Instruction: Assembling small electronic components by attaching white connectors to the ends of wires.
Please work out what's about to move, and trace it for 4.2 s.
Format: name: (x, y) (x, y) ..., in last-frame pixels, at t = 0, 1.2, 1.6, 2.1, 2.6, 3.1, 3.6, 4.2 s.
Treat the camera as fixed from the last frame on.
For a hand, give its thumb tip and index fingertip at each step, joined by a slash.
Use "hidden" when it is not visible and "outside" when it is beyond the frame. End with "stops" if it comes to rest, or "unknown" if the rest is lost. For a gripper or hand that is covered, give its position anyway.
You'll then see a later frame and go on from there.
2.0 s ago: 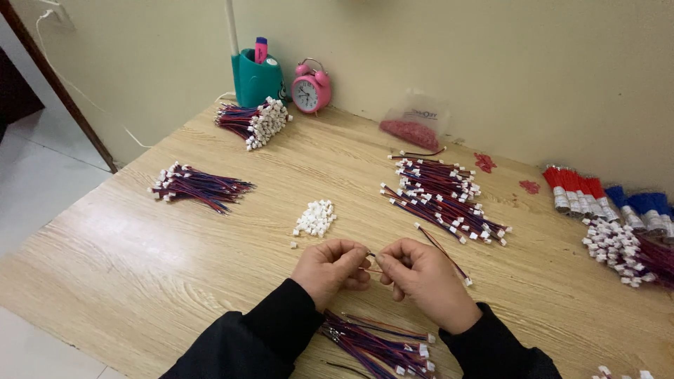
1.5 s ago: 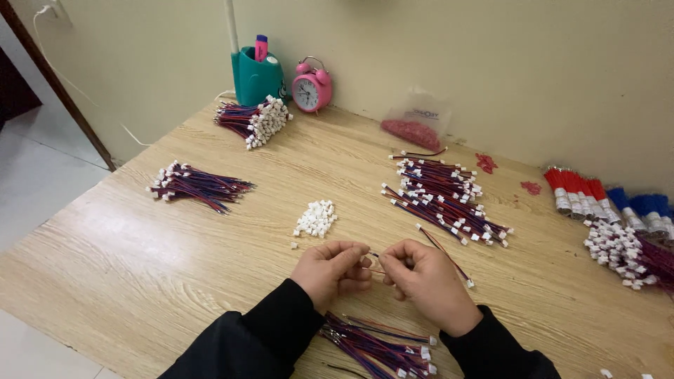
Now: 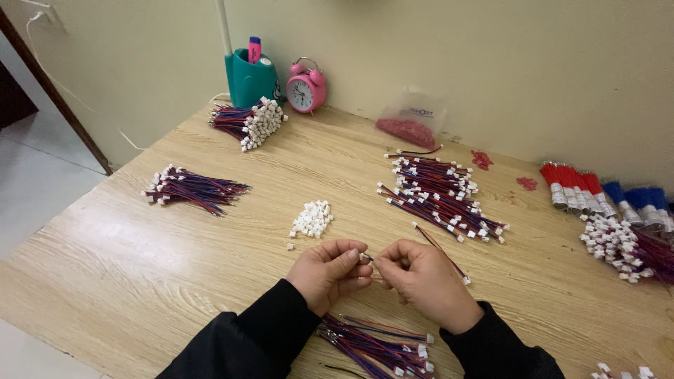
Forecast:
red and blue wire lead: (375, 263) (376, 269) (375, 270) (374, 268) (377, 270) (377, 256) (396, 264) (396, 261)
left hand: (358, 254)/(363, 250) (359, 258)/(364, 252) (360, 259)/(365, 254) (363, 260)/(365, 256) (365, 260)/(367, 261) (362, 253)/(361, 254) (356, 250)/(355, 239) (357, 252)/(357, 240)
right hand: (380, 263)/(380, 272) (383, 265)/(382, 273) (380, 267)/(380, 272) (376, 268)/(377, 276) (376, 268)/(377, 276) (373, 259)/(371, 263) (367, 265)/(366, 267) (374, 261)/(379, 266)

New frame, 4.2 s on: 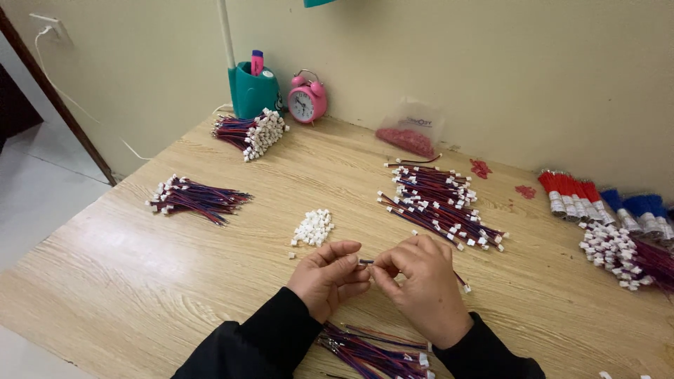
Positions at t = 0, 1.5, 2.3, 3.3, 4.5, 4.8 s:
red and blue wire lead: (394, 270) (429, 259) stops
small white connector: (357, 261) (393, 248) stops
red and blue wire lead: hidden (393, 339) (411, 293) (371, 272) (378, 279) (378, 277)
left hand: (356, 260)/(356, 248) (375, 342)/(382, 310) (385, 291)/(382, 295) (360, 271)/(359, 274) (325, 221)/(323, 220) (335, 229)/(327, 227)
right hand: (373, 269)/(378, 274) (427, 352)/(422, 338) (444, 312)/(441, 306) (378, 273)/(387, 287) stops

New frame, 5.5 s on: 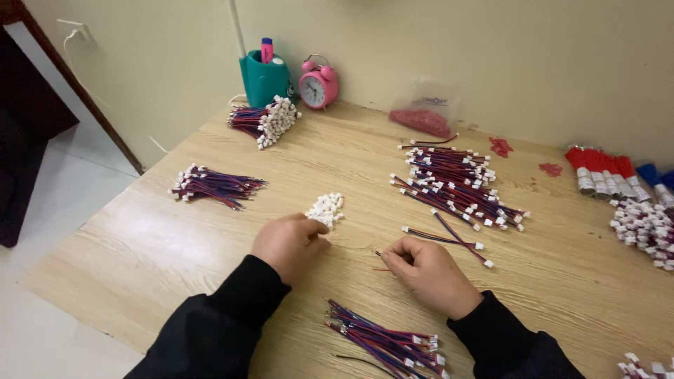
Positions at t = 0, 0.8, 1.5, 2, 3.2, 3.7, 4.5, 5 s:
red and blue wire lead: (384, 261) (387, 261) (385, 259) (385, 260) (384, 260) (384, 261) (381, 262) (378, 249)
left hand: (326, 234)/(324, 232) (368, 251)/(367, 244) (367, 254)/(365, 243) (368, 254)/(366, 243) (368, 256)/(366, 244) (367, 256)/(366, 244) (371, 257)/(371, 247) (361, 246)/(359, 234)
right hand: (386, 256)/(393, 266) (389, 254)/(394, 266) (387, 255)/(389, 263) (385, 258)/(391, 271) (388, 261)/(394, 268) (387, 261)/(394, 268) (382, 263)/(389, 270) (373, 264)/(370, 260)

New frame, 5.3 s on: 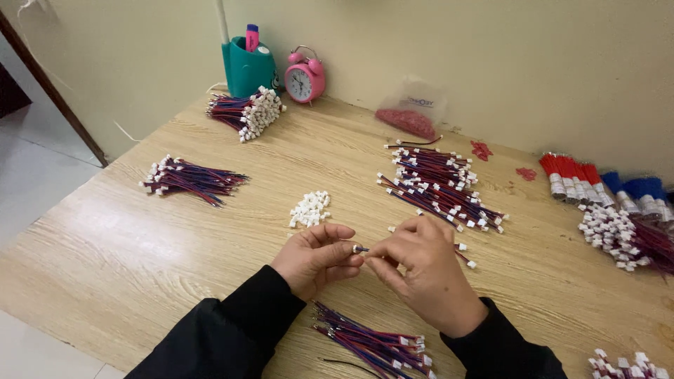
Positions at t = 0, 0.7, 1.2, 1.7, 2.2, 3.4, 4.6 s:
red and blue wire lead: (371, 252) (373, 251) (371, 250) (368, 250) (411, 238) hidden hidden
small white connector: (356, 248) (356, 249) (357, 250) (359, 249) (391, 230) stops
red and blue wire lead: hidden hidden hidden hidden hidden (407, 270) (368, 260)
left hand: (350, 247)/(349, 235) (351, 249)/(349, 238) (352, 250)/(351, 239) (354, 249)/(352, 239) (348, 242)/(349, 226) (398, 273)/(404, 274) (362, 260)/(362, 267)
right hand: (365, 265)/(362, 261) (372, 253)/(378, 259) (370, 253)/(376, 261) (367, 254)/(373, 264) (410, 257)/(412, 248) (407, 276)/(416, 272) (370, 257)/(377, 268)

